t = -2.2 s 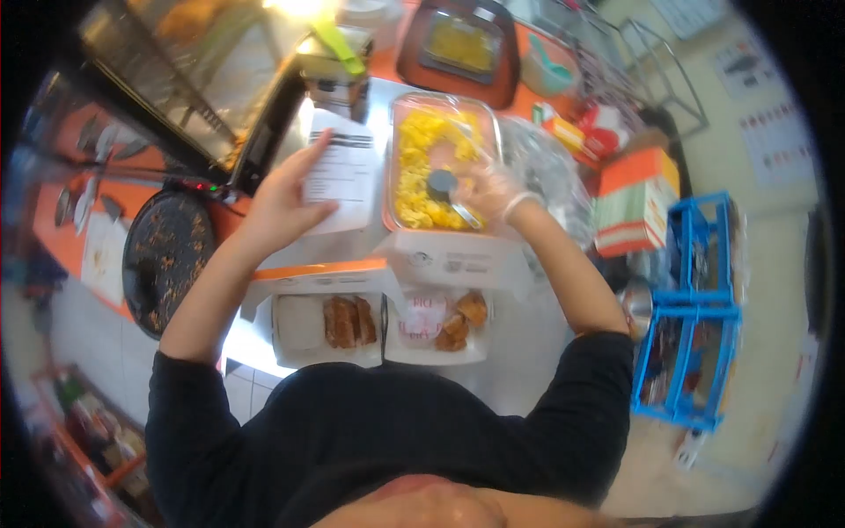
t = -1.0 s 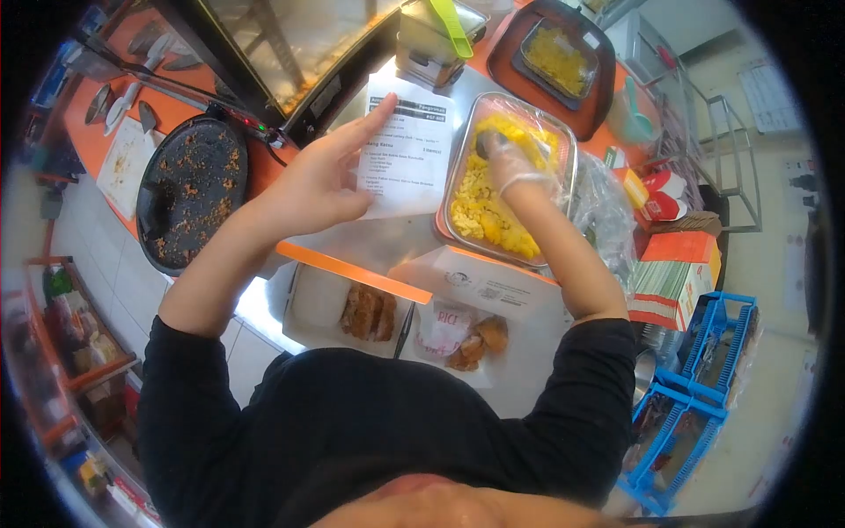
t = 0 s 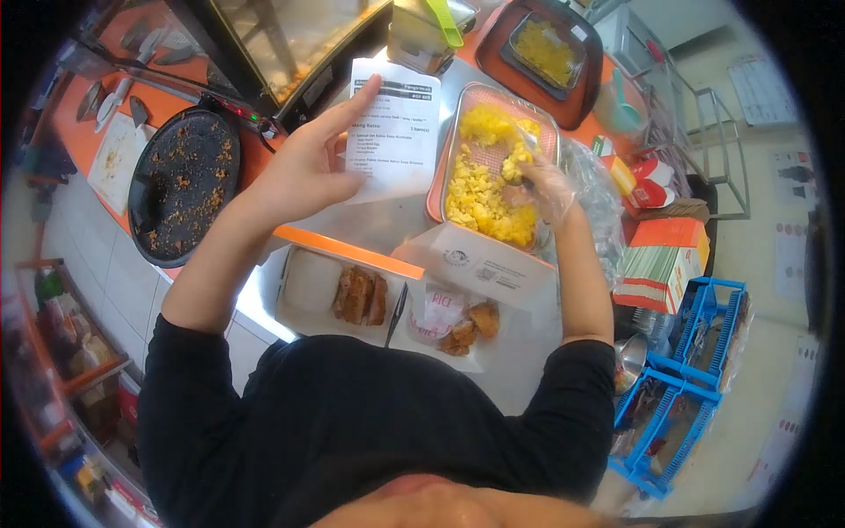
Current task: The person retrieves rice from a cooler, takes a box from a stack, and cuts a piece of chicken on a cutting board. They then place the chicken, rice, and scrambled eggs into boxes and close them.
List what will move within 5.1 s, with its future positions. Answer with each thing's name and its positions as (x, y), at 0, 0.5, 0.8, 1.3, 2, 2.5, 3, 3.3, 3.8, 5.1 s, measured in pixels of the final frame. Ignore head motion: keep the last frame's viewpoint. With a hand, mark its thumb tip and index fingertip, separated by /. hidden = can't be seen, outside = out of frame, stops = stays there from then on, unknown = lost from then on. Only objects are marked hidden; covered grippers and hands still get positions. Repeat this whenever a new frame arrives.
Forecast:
paper order receipt: (393, 129) (375, 219) (355, 270) (342, 276) (366, 246) (338, 184) (369, 201) (352, 241) (279, 304) hidden
small dark serving scoop: (520, 166) (551, 300) (468, 339) (497, 303) (553, 227) (487, 132) (487, 149) stops
rice packet in pink-printed wrapper: (437, 310) (437, 310) (437, 310) (437, 310) (437, 310) (437, 310) (437, 310) (437, 310) (427, 317) (381, 358)
rice packet in plain white wrapper: (310, 281) (310, 281) (310, 281) (310, 281) (310, 281) (310, 281) (310, 281) (310, 281) (310, 281) (308, 302)
portion of scrambled egg: (516, 161) (560, 297) (463, 336) (413, 337) stops
left hand: (359, 175)/(379, 76) (339, 261)/(357, 144) (328, 301)/(338, 215) (319, 306)/(324, 227) (325, 284)/(351, 194) (299, 237)/(315, 142) (325, 244)/(347, 144) (303, 283)/(322, 181) (245, 313)/(258, 253) (290, 303)/(313, 271)
right hand: (519, 161)/(517, 146) (557, 300)/(563, 269) (467, 343)/(475, 318) (433, 354)/(429, 333) (537, 255)/(552, 201) (485, 143)/(486, 116) (510, 324)/(505, 316) (496, 339)/(494, 328) (439, 335)/(446, 301) (373, 357)/(404, 325)

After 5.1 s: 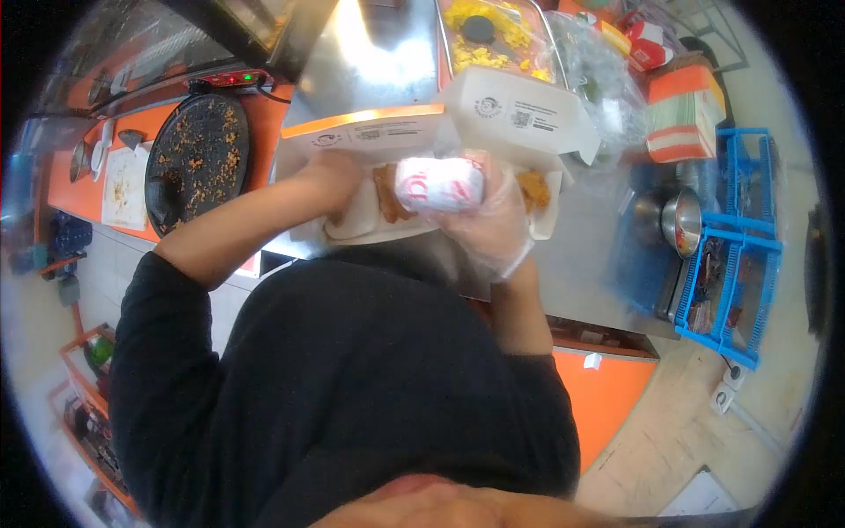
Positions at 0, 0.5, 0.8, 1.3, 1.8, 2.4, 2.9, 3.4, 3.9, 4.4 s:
paper order receipt: hidden (191, 214) (184, 272) (227, 276) (248, 275) (276, 258) (279, 230) (395, 172) (508, 173) (574, 148)
navy takeaway box of fried chicken: (526, 178) (526, 178) (526, 178) (526, 178) (526, 178) (500, 182) (511, 187) (506, 184) (558, 213) (553, 210)
rice packet in pink-printed wrapper: (440, 185) (309, 174) (304, 224) stops
rice packet in plain white wrapper: (351, 214) (308, 240) (270, 217) (554, 211) (466, 182) (537, 200) stops
left hand: (332, 217)/(348, 180) (276, 244)/(283, 221) (249, 242)/(255, 202) (273, 226)/(279, 218) (267, 230)/(256, 237) (303, 222)/(294, 228) (279, 201)/(299, 179) (342, 188)/(384, 93) (452, 163)/(496, 101) (550, 115)/(561, 81)
right hand: (432, 207)/(455, 163) (333, 181)/(334, 158) (327, 210)/(312, 171) (554, 211)/(567, 171) (469, 160)/(469, 151) (547, 171)/(553, 170) (555, 188)/(563, 192) (492, 190)/(498, 169) (557, 228)/(561, 210) (639, 111)/(634, 105)

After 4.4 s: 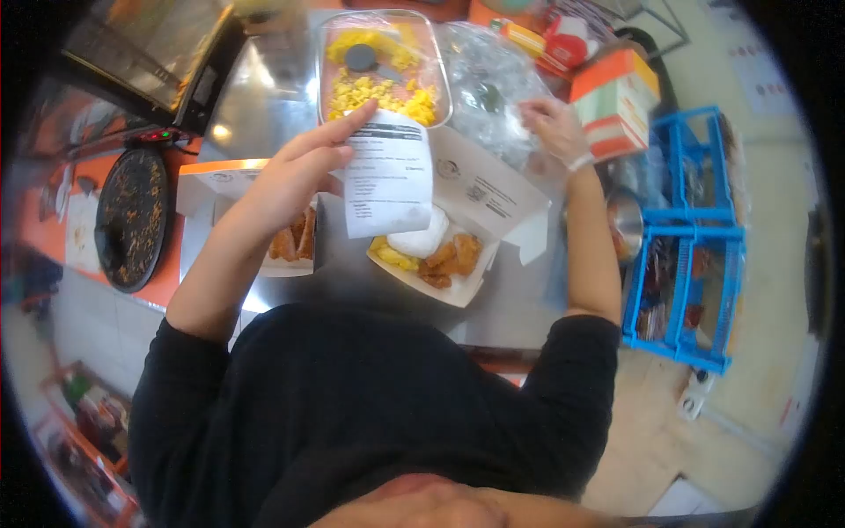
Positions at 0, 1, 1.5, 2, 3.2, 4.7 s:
paper order receipt: (388, 174) (311, 166) (300, 203) (279, 221) (225, 264) (181, 265)
dark sauce packet: hidden hidden hidden hidden (630, 263) (419, 257)
left hand: (343, 147)/(373, 103) (262, 161)/(279, 110) (250, 205)/(260, 141) (246, 216)/(251, 166) (179, 261)/(182, 208) (161, 250)/(162, 238)
right hand: (528, 110)/(524, 105) (495, 95)/(501, 88) (408, 239)/(420, 220) (652, 281)/(650, 281) (616, 260)/(640, 244) (451, 264)/(456, 261)

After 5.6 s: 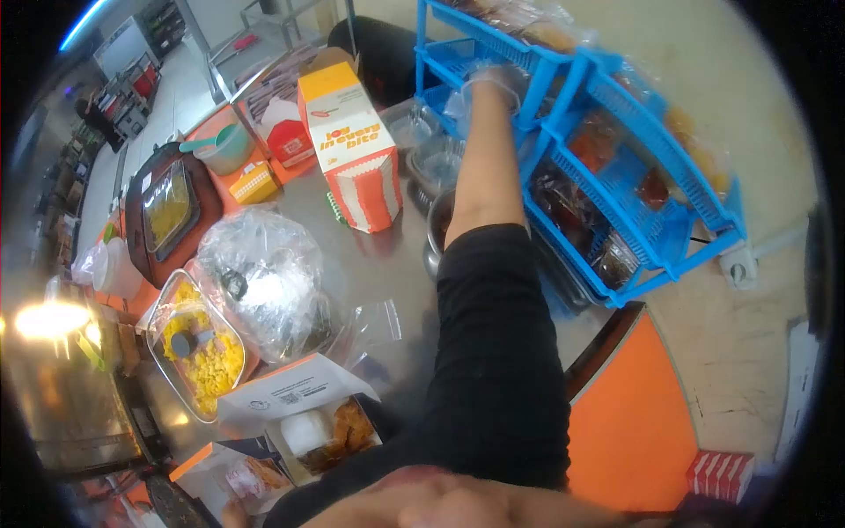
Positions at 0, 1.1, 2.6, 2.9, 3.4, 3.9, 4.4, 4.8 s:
paper order receipt: hidden (145, 490) hidden hidden outside outside hidden hidden
orange-edged takeaway box of sliced chicken: (242, 478) hidden outside outside hidden hidden hidden hidden
navy takeaway box of fried chicken: (321, 422) (321, 422) (310, 465) outside outside hidden hidden hidden
rice packet in pink-printed wrapper: (246, 478) hidden outside outside hidden hidden hidden hidden
rice packet in plain white wrapper: (306, 430) (306, 430) hidden outside outside hidden hidden hidden
dark sauce packet: (325, 455) (325, 455) hidden outside outside hidden hidden hidden
left hand: (241, 496)/(236, 496) (179, 522)/(136, 519) outside outside unknown
right hand: (480, 68)/(488, 70) (155, 524)/(134, 502) (385, 485)/(385, 463) outside outside unknown

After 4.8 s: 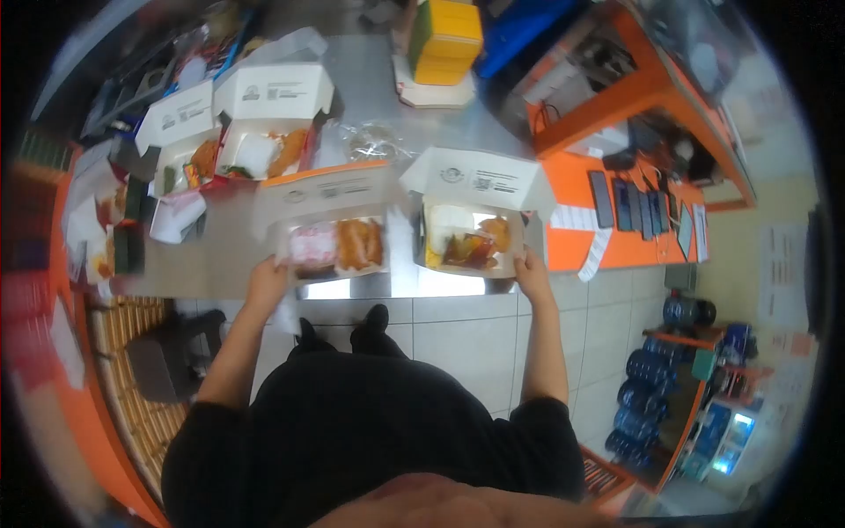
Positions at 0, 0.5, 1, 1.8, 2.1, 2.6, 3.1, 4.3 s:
paper order receipt: (285, 310) (320, 303) (310, 278) (360, 246) hidden hidden hidden hidden
orange-edged takeaway box of sliced chicken: (333, 235) (375, 237) (394, 215) (394, 215) (394, 215) hidden hidden hidden
navy takeaway box of fried chicken: (470, 227) (491, 233) (491, 233) (491, 233) (491, 233) hidden hidden hidden
rice packet in pink-printed wrapper: (313, 246) (351, 238) (360, 213) (360, 213) hidden hidden hidden hidden
small clear bag of food: (372, 143) (355, 148) (308, 122) hidden hidden hidden hidden hidden
left hand: (283, 257)/(277, 257) (323, 241)/(317, 246) (301, 266)/(299, 245) (342, 243)/(323, 203) (384, 359)/(398, 346) outside outside outside
right hand: (517, 253)/(522, 241) (354, 162)/(352, 118) (336, 207)/(333, 182) (386, 428)/(396, 422) outside outside outside outside

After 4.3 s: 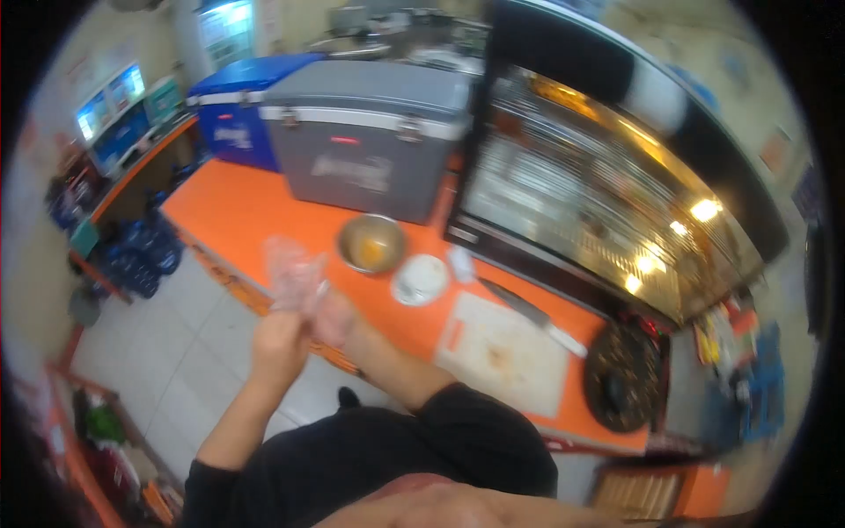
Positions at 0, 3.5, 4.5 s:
blue cooler's lid: (253, 75) (247, 32) (163, 110)
pair of rice packets in pink-printed wrappers: hidden (209, 92) (196, 381)
left hand: (301, 322)/(300, 318) (234, 14)/(240, 8) (197, 342)/(229, 350)
right hand: (324, 260)/(287, 244) (207, 91)/(212, 88) (186, 393)/(211, 389)

